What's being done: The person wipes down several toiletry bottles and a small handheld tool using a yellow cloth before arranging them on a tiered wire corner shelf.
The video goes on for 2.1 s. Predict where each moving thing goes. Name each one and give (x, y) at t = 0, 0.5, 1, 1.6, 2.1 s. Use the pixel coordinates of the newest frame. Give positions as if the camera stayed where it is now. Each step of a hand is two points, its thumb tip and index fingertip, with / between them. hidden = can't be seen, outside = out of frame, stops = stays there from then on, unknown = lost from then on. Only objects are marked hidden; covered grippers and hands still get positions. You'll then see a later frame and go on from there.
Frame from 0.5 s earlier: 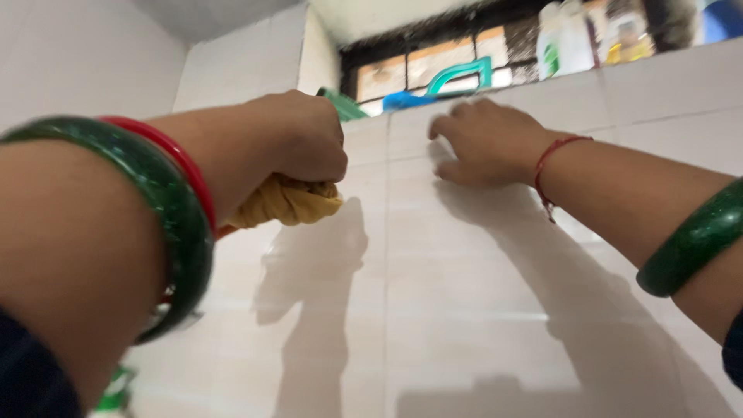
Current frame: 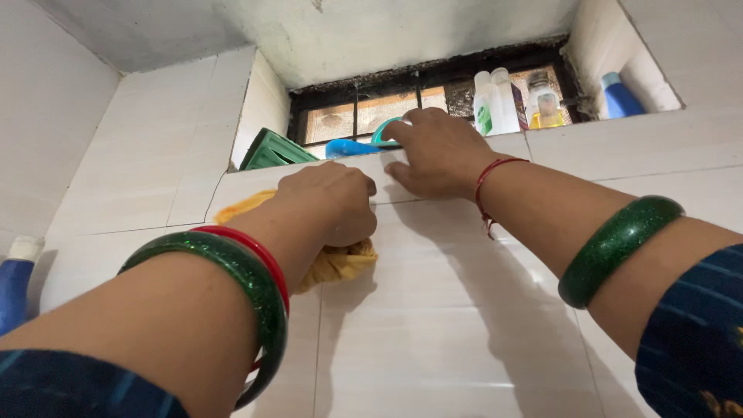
yellow cloth: (331, 258) (354, 220) (374, 212) stops
teal scrub brush with loop handle: (389, 131) (402, 119) (405, 119) (396, 125) (408, 127)
left hand: (357, 215)/(368, 195) (369, 175)/(367, 169) (385, 169)/(379, 156) (381, 171)/(350, 120) (384, 173)/(347, 120)
right hand: (393, 168)/(388, 136) (433, 131)/(438, 118) (422, 127)/(426, 115) (403, 135)/(427, 139) (425, 138)/(439, 138)

